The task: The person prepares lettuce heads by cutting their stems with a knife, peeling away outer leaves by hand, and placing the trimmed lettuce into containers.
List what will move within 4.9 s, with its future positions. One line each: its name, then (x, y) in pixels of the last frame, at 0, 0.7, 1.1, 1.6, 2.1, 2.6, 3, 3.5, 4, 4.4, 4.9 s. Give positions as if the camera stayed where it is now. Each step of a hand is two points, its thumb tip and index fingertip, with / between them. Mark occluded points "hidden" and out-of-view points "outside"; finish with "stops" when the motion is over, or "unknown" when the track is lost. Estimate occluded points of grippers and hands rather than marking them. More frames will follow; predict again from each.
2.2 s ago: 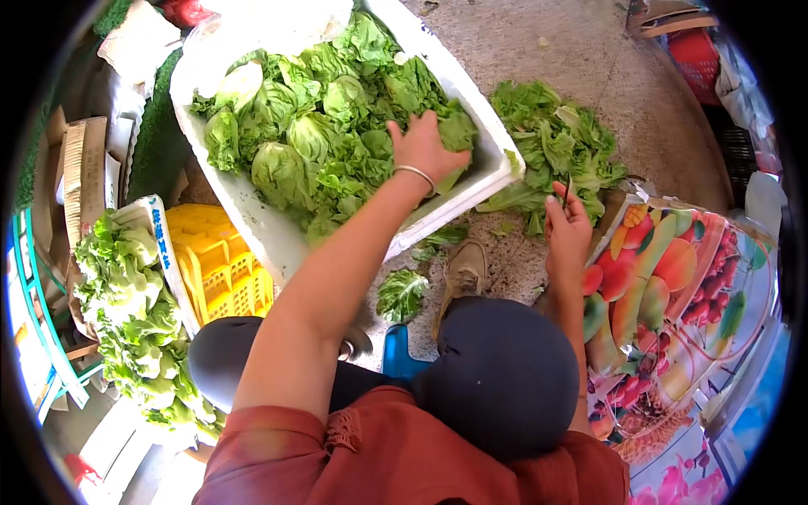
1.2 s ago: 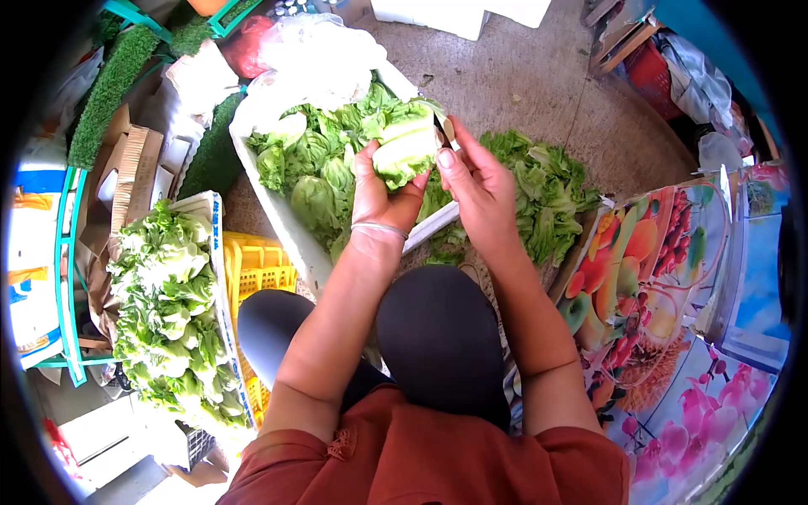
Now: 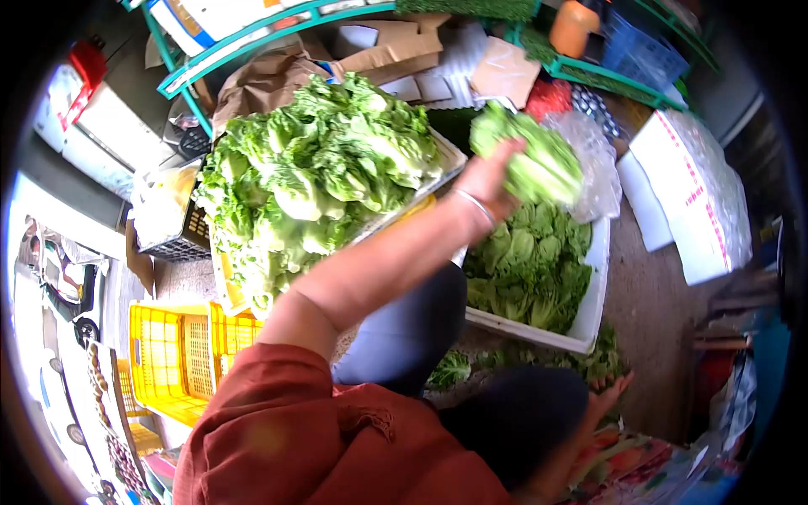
small knife: hidden hidden (585, 391) (594, 375) (615, 283) (621, 303) (621, 310) (620, 318) (624, 367) (617, 368) (608, 368)
leafy lettuce head: (530, 158) (385, 110) hidden hidden hidden hidden hidden hidden hidden hidden hidden
small lettuce head: (496, 187) (496, 187) (496, 187) (504, 185) (589, 258) (604, 294) (612, 320) (598, 300) (352, 105) (365, 104) hidden
left hand: (522, 139)/(526, 144) (375, 90)/(358, 77) (507, 188)/(497, 167) (499, 198)/(495, 168) (570, 268)/(587, 244) (587, 308)/(600, 281) (588, 330)/(607, 301) (577, 315)/(586, 284) (343, 119)/(349, 96) (349, 106)/(361, 98) (520, 201)/(530, 174)
right hand: (625, 378)/(630, 373) (614, 377)/(612, 371) (603, 381)/(602, 377) (608, 365)/(602, 359) (614, 295)/(622, 276) (620, 316)/(629, 294) (627, 339)/(629, 320) (625, 316)/(627, 295) (635, 354)/(630, 356) (607, 379)/(614, 376) (592, 379)/(598, 376)

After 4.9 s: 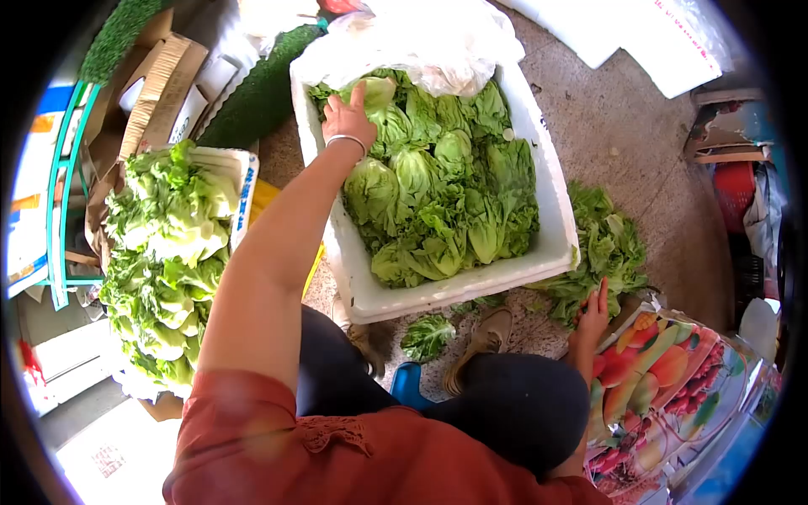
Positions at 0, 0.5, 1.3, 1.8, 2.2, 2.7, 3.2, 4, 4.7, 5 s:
small knife: (608, 295) (598, 291) (566, 279) (612, 321) (592, 283) (600, 289) hidden hidden (583, 332) (572, 375)
pale lettuce head: (371, 92) (391, 114) (503, 238) (448, 183) (447, 177) (209, 115) (126, 205) hidden hidden hidden
large lettuce head: (437, 251) (437, 251) (437, 251) (437, 251) (437, 251) (437, 251) (437, 251) (463, 226) (497, 259) (496, 278)
left hand: (370, 126)/(359, 84) (393, 135)/(385, 95) (480, 282)/(506, 238) (364, 195)/(428, 155) (345, 205)/(424, 153) (158, 178)/(147, 148) (106, 230)/(97, 209) (467, 248)/(443, 219) (464, 235)/(507, 219) (455, 252)/(506, 234)
right hand: (595, 292)/(603, 279) (613, 265)/(615, 251) (573, 311)/(575, 257) (628, 307)/(619, 301) (570, 292)/(551, 258) (590, 284)/(586, 297) (589, 317)/(602, 314) (552, 318)/(552, 314) (578, 371)/(586, 301) (567, 410)/(583, 341)

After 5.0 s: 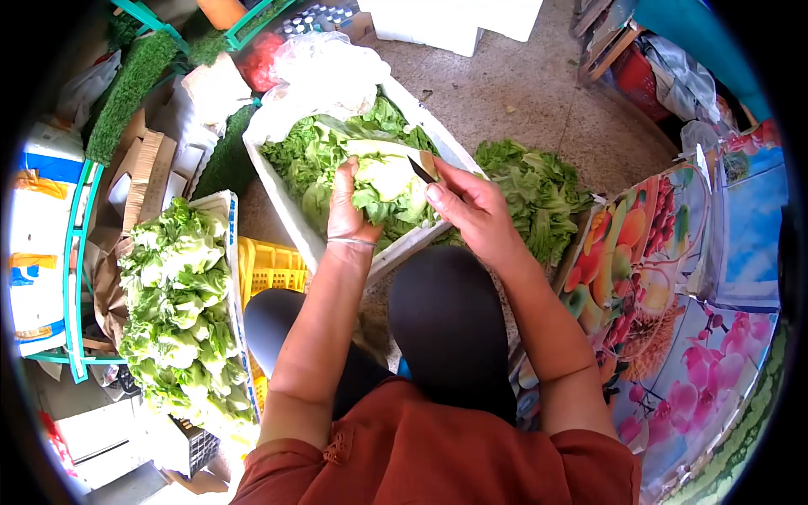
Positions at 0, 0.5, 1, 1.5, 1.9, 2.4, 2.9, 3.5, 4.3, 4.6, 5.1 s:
small knife: (423, 173) hidden hidden hidden hidden (524, 209) (459, 175) (445, 178) (479, 175) hidden hidden
large lettuce head: (389, 183) (410, 169) (395, 131) (159, 254) hidden hidden hidden hidden hidden hidden hidden
slender lettuce head: (411, 199) (411, 199) (411, 199) (411, 199) (411, 199) (421, 202) (430, 163) (423, 173) (421, 170) (418, 155) (395, 165)
left hand: (340, 158)/(373, 148) (371, 157)/(372, 148) (360, 122)/(355, 114) (140, 254)/(145, 248) (194, 188)/(174, 174) (400, 209)/(425, 194) (430, 184)/(425, 150) (429, 194)/(417, 168) (425, 198)/(408, 157) (403, 194)/(378, 152) (378, 206)/(355, 158)
right hand: (429, 190)/(425, 159) (471, 176)/(460, 174) (478, 171)/(473, 177) (566, 180)/(564, 186) (542, 205)/(541, 204) (514, 215)/(513, 212) (454, 175)/(458, 156) (437, 181)/(446, 156) (473, 167)/(466, 153) (448, 170)/(446, 154) (421, 167)/(417, 151)

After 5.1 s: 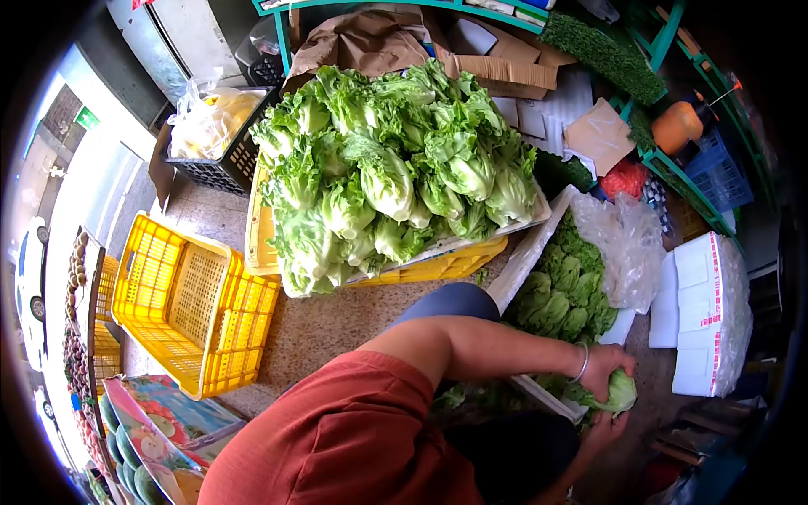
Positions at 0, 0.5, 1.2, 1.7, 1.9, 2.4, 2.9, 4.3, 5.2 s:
small knife: hidden hidden hidden (594, 401) (607, 380) (614, 379) (604, 408) (664, 362) hidden
slender lettuce head: (615, 393) (601, 156) hidden hidden hidden hidden hidden hidden hidden
round lettuce head: (533, 297) (533, 297) (540, 291) (552, 301) (588, 329) (602, 366) (604, 369) (613, 320) hidden
left hand: (600, 403)/(626, 376) (590, 175)/(616, 152) (547, 304)/(543, 276) (552, 314)/(557, 293) (582, 340)/(597, 316) (597, 380)/(617, 357) (597, 381)/(620, 359) (626, 281)/(619, 271) (568, 276)/(574, 267)
right hand: (611, 404)/(619, 396) (596, 464)/(603, 463) (577, 446)/(590, 449) (594, 402)/(598, 397) (606, 390)/(606, 379) (613, 388)/(620, 374) (613, 406)/(612, 393) (646, 361)/(645, 356) (596, 445)/(600, 442)

